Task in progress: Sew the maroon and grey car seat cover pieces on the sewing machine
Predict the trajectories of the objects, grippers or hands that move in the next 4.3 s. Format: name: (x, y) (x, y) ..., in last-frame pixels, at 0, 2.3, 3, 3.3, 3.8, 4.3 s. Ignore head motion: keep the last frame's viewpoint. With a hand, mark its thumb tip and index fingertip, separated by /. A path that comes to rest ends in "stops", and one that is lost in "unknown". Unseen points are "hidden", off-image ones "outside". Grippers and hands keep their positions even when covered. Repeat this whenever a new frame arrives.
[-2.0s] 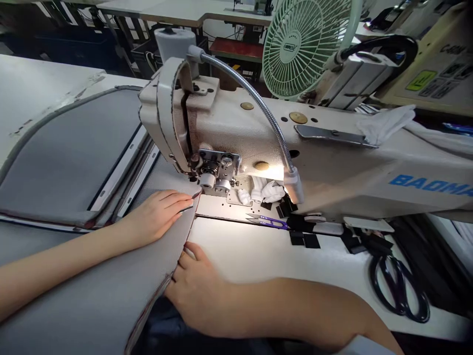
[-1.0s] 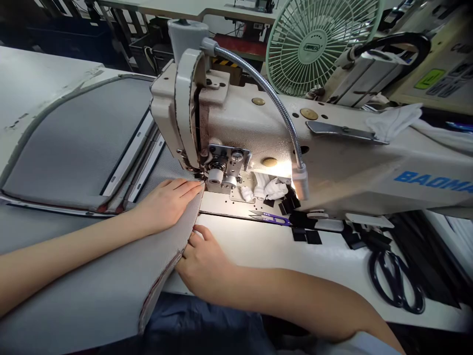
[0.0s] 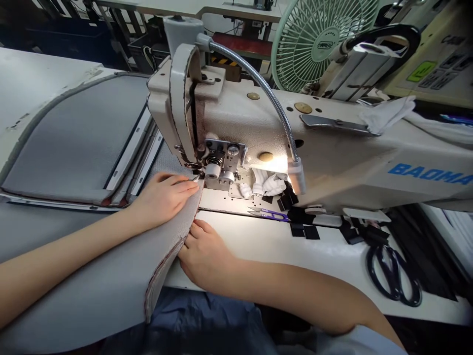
maroon and grey car seat cover: (90, 204) (90, 181) (107, 171) (106, 168) (108, 153) (109, 147)
left hand: (185, 194)/(200, 190) (195, 276)/(212, 241) (189, 215)/(189, 210) (190, 210)/(190, 211) (192, 191)/(191, 195) (196, 184)/(192, 190)
right hand: (180, 254)/(182, 253) (168, 237)/(183, 247) (183, 243)/(182, 238) (181, 247)/(180, 230) (187, 224)/(185, 213) (186, 217)/(185, 208)

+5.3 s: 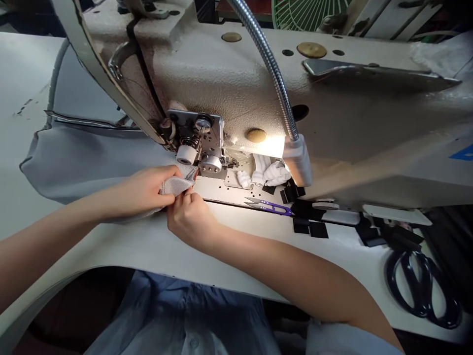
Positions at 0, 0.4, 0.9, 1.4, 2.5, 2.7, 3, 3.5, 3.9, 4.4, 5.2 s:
maroon and grey car seat cover: (92, 138) (96, 139) (91, 138) (88, 135) (86, 129) (88, 126) (86, 122) (85, 123) (79, 128) (82, 129) (84, 126)
left hand: (176, 192)/(179, 188) (186, 178)/(184, 177) (186, 181)/(189, 177) unknown
right hand: (177, 205)/(175, 198) (175, 204)/(176, 194) (178, 206)/(178, 203) (177, 197)/(178, 190) (183, 195)/(184, 197) (183, 194)/(184, 195) (182, 190)/(183, 185) (166, 187)/(170, 181) (175, 202)/(176, 195) (184, 204)/(183, 210) (188, 200)/(185, 205)

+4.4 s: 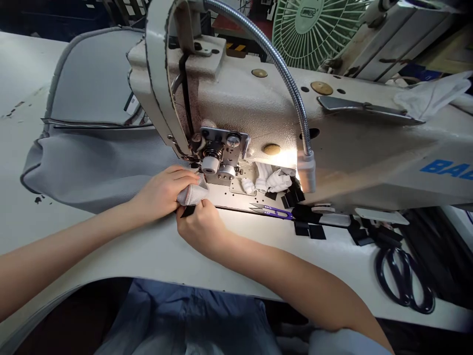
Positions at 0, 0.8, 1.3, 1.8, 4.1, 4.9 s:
maroon and grey car seat cover: (96, 138) (97, 135) (98, 132) (97, 133) (95, 124) (81, 112)
left hand: (181, 190)/(197, 187) (180, 184)/(196, 183) (180, 180)/(196, 184) (183, 178)/(194, 180) (187, 218)/(205, 205) (182, 188)/(192, 189)
right hand: (191, 211)/(189, 217) (195, 207)/(191, 212) (195, 207)/(193, 217) (195, 203)/(195, 211) (173, 216)/(173, 210) (167, 229)/(168, 205)

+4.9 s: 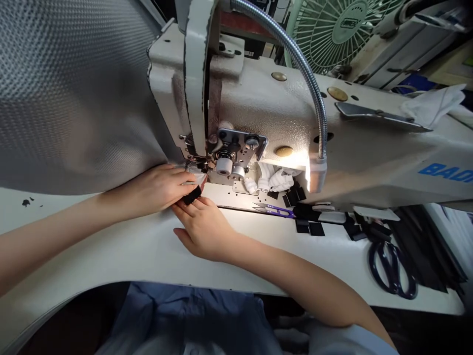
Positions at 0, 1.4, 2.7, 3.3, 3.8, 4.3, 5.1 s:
maroon and grey car seat cover: (81, 108) (83, 101) (81, 70) (92, 75) (20, 53) outside (54, 142)
left hand: (188, 188)/(197, 190) (193, 177)/(202, 182) (197, 167)/(201, 173) (119, 197)/(126, 185) outside outside outside
right hand: (173, 231)/(172, 206) (182, 212)/(181, 191) (212, 190)/(208, 188) (209, 190)/(201, 193) (203, 196)/(194, 200) (173, 204)/(140, 196) outside

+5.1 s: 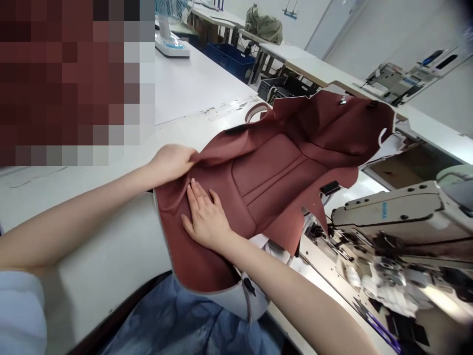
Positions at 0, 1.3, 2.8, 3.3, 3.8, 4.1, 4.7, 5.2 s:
maroon and grey car seat cover: (266, 177) (240, 177) (244, 204) (233, 172) (225, 175) (205, 144) (226, 222) (232, 218)
left hand: (199, 163)/(198, 161) (172, 145)/(167, 129) unknown
right hand: (182, 216)/(188, 187) (195, 242)/(205, 229) outside/(261, 332) (290, 282)/(282, 264) (271, 265)/(263, 258) (303, 257)/(304, 248) (308, 251)/(295, 239) (296, 226)/(283, 234)

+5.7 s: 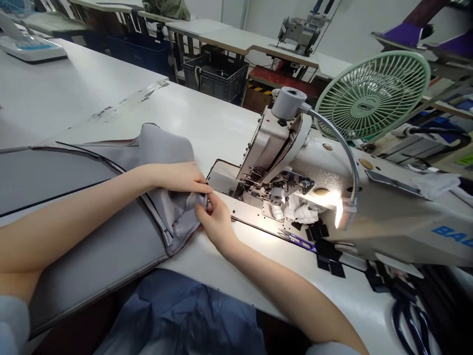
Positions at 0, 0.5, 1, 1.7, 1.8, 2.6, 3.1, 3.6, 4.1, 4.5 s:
maroon and grey car seat cover: (92, 212) (99, 213) (144, 188) (157, 184) stops
small white fabric strap: (277, 211) (277, 211) hidden hidden hidden (281, 214) (243, 212) (242, 212) (238, 215) (235, 213)
left hand: (212, 190)/(197, 198) (209, 197)/(204, 199) (233, 180)/(230, 182) (237, 177)/(240, 184) (236, 175)/(238, 179) (220, 204)/(222, 207) (225, 205)/(227, 207) (225, 203)/(231, 202) (222, 208)/(232, 206) (221, 203)/(234, 200)
right hand: (194, 206)/(197, 204) (210, 230)/(206, 232) (233, 213)/(231, 210) (239, 211)/(237, 212) (238, 210)/(236, 211) (277, 213)/(280, 221) (248, 215)/(240, 214) (241, 214)/(239, 206) (233, 215)/(237, 208) (233, 215)/(237, 204)

